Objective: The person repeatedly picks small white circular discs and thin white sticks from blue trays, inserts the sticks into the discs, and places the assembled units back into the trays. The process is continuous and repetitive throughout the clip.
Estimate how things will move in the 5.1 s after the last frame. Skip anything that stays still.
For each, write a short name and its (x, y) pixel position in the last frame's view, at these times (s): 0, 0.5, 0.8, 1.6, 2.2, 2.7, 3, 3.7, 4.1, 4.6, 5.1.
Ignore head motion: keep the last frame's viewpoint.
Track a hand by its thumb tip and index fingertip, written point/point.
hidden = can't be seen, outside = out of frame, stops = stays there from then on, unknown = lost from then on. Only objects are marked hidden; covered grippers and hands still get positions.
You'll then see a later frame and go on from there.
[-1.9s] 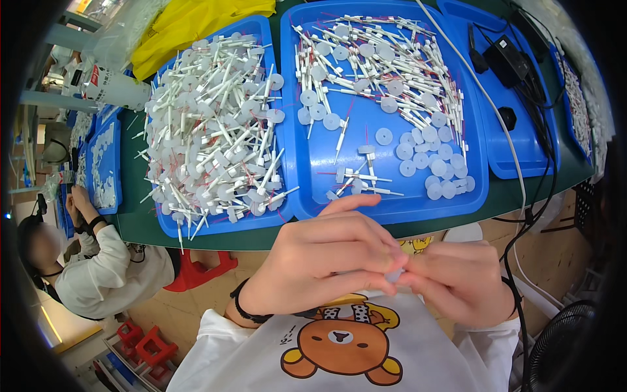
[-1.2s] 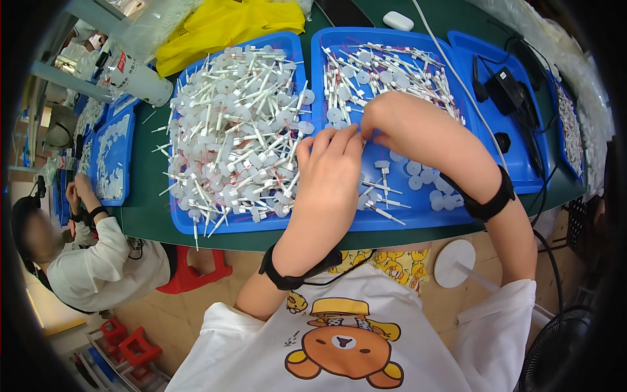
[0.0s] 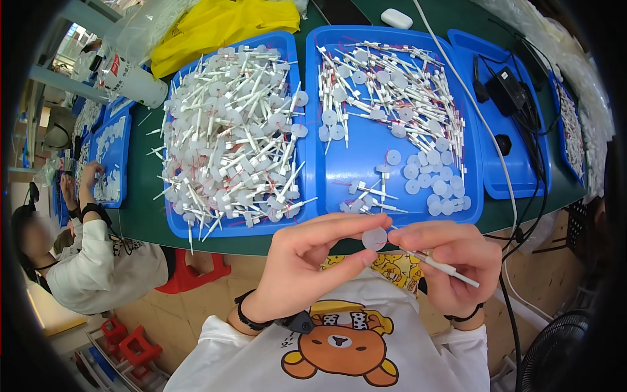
small white disc: (374, 238) (372, 238) (374, 240) (369, 238) (370, 240) (372, 246) (372, 243) (377, 250) (376, 252) (378, 251) (385, 255)
thin white stick with red wires: (446, 269) (448, 277) (448, 279) (435, 299) (433, 300) (447, 264) (445, 266) (445, 282) (441, 291) (455, 249) (439, 224)
left hand: (368, 260)/(381, 217) (365, 261)/(376, 214) (371, 263)/(374, 221) (367, 263)/(367, 221) (366, 263)/(369, 221) (367, 269)/(376, 229) (366, 266)/(377, 226) (374, 273)/(376, 232) (372, 274)/(377, 233) (379, 269)/(380, 232) (384, 274)/(386, 238)
right hand: (414, 262)/(432, 250) (407, 278)/(429, 266) (407, 278)/(430, 267) (399, 286)/(422, 279) (396, 292)/(419, 280) (409, 268)/(430, 252) (405, 269)/(427, 254) (402, 281)/(427, 267) (397, 282)/(422, 275) (427, 260)/(444, 239) (436, 237)/(428, 220)

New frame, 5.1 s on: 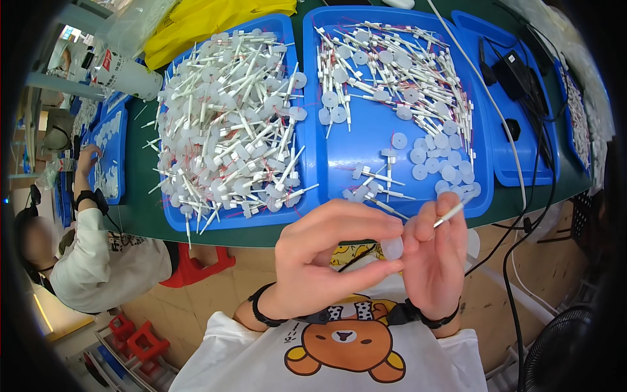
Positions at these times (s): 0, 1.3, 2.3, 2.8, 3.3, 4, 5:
small white disc: (392, 247) (385, 283) hidden hidden hidden hidden hidden
thin white stick with red wires: (451, 213) (399, 275) hidden hidden hidden hidden hidden
small white disc: hidden hidden hidden (367, 193) (366, 201) (353, 198) (360, 212)
left hand: (391, 267)/(393, 228) (378, 297)/(385, 269) (373, 200)/(385, 178) (368, 209)/(362, 190) (365, 222)/(354, 204) (355, 217)/(350, 176) (355, 239)/(359, 188)
right hand: (446, 226)/(438, 207) (406, 282)/(401, 289) (423, 165)/(424, 152) (431, 124)/(436, 118) (394, 97)/(407, 95) (439, 140)/(436, 124) (440, 237)/(431, 207)

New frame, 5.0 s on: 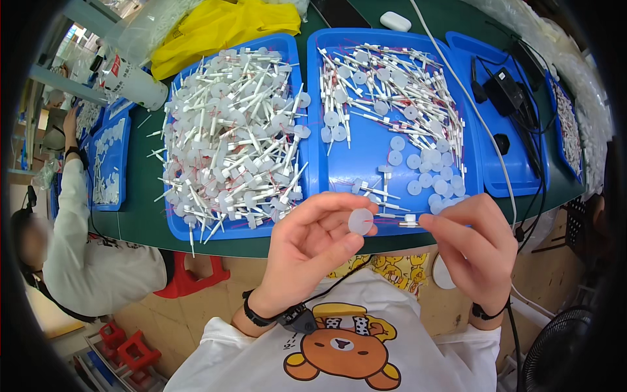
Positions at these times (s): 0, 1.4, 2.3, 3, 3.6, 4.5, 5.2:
small white disc: (361, 221) (382, 274) hidden hidden hidden hidden hidden
thin white stick with red wires: (415, 222) (396, 274) hidden hidden hidden hidden hidden
small white disc: (395, 157) (395, 157) (395, 156) (367, 181) (332, 211) (366, 223) (377, 228)
thin white stick with red wires: hidden hidden hidden hidden hidden (449, 234) (430, 235)
left hand: (356, 246)/(360, 200) (375, 284)/(383, 258) (353, 220)/(356, 204) (356, 220)/(357, 184) (333, 220)/(334, 192) (363, 242)/(361, 202) (369, 246)/(374, 209)
right hand: (434, 244)/(425, 216) (395, 278)/(394, 264) (417, 194)/(406, 172) (384, 267)/(363, 217) (376, 112)/(375, 109) (445, 237)/(451, 225) (426, 245)/(430, 229)

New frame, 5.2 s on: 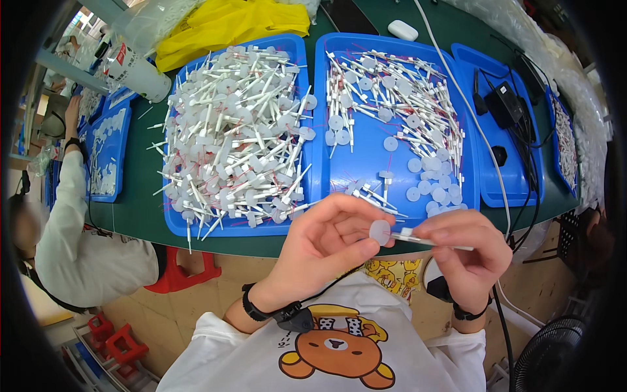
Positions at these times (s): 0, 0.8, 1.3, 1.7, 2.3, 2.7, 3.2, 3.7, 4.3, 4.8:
small white disc: (380, 232) (386, 246) (378, 227) hidden hidden hidden hidden hidden hidden hidden
thin white stick with red wires: (429, 241) (400, 253) (385, 228) hidden hidden hidden hidden hidden hidden hidden
small white disc: (412, 194) (412, 194) (412, 194) (415, 196) (358, 217) (347, 233) (342, 231) (337, 252) (364, 261) (373, 265)
thin white stick with red wires: hidden hidden hidden hidden hidden (403, 133) (400, 261) (409, 263) (388, 262) (383, 264)
left hand: (369, 250)/(376, 214) (382, 267)/(385, 239) (371, 240)/(377, 217) (349, 221)/(366, 197) (351, 230)/(356, 203) (351, 244)/(345, 221) (339, 255)/(333, 215) (347, 276)/(323, 246) (365, 294)/(361, 244) (367, 282)/(370, 247)
right hand: (424, 251)/(430, 235) (396, 265)/(410, 249) (392, 235)/(397, 227) (420, 204)/(423, 189) (421, 175)/(420, 158) (411, 138)/(413, 134) (412, 259)/(400, 247) (413, 269)/(409, 251) (410, 278)/(402, 253) (400, 273)/(400, 255)

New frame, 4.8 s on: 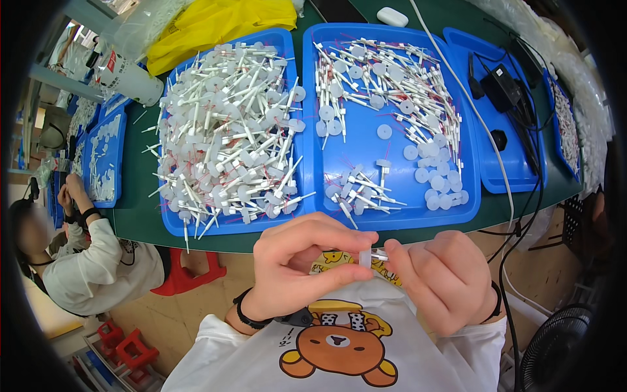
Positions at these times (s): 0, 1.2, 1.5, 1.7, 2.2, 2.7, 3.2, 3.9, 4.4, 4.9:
small white disc: (410, 152) (410, 152) (414, 151) (360, 217) (343, 216) (350, 218) (357, 222) (355, 216) (352, 212) (364, 227)
thin white stick with red wires: hidden hidden hidden hidden hidden hidden hidden hidden (417, 237) (390, 231)
left hand: (364, 276)/(364, 239) (343, 218)/(343, 199) (349, 221)/(352, 200) (362, 226)/(370, 196) (352, 227)/(354, 192) (357, 236)/(358, 203) (362, 240)/(364, 201) (360, 236)/(359, 197) (343, 230)/(344, 190) (360, 252)/(359, 207)
right hand: (399, 265)/(396, 246) (415, 197)/(411, 169) (410, 204)/(411, 161) (382, 276)/(367, 221) (422, 157)/(421, 147) (426, 139)/(429, 137) (425, 138)/(428, 137) (419, 123)/(422, 117) (415, 239)/(395, 222) (413, 251)/(395, 228)

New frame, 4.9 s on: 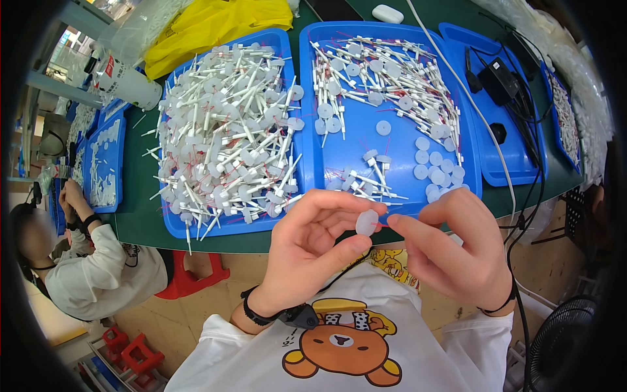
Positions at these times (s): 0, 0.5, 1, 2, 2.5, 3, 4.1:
small white disc: (366, 222) (380, 235) (378, 261) hidden hidden hidden hidden
thin white stick with red wires: (392, 226) (400, 235) (390, 256) hidden hidden hidden hidden
bunch of white sticks with discs: (366, 180) (366, 180) (366, 180) (345, 195) (350, 193) (350, 191) (357, 185)
left hand: (363, 248)/(361, 203) (377, 259)/(379, 219) (373, 272)/(378, 248) (313, 218)/(313, 204) (339, 233)/(340, 223) (336, 225)/(339, 216) (350, 214)/(340, 175)
right hand: (416, 246)/(398, 222) (397, 249)/(405, 221) (387, 273)/(394, 262) (366, 211)/(338, 176) (365, 210)/(338, 184) (360, 225)/(336, 188) (357, 186)/(351, 175)

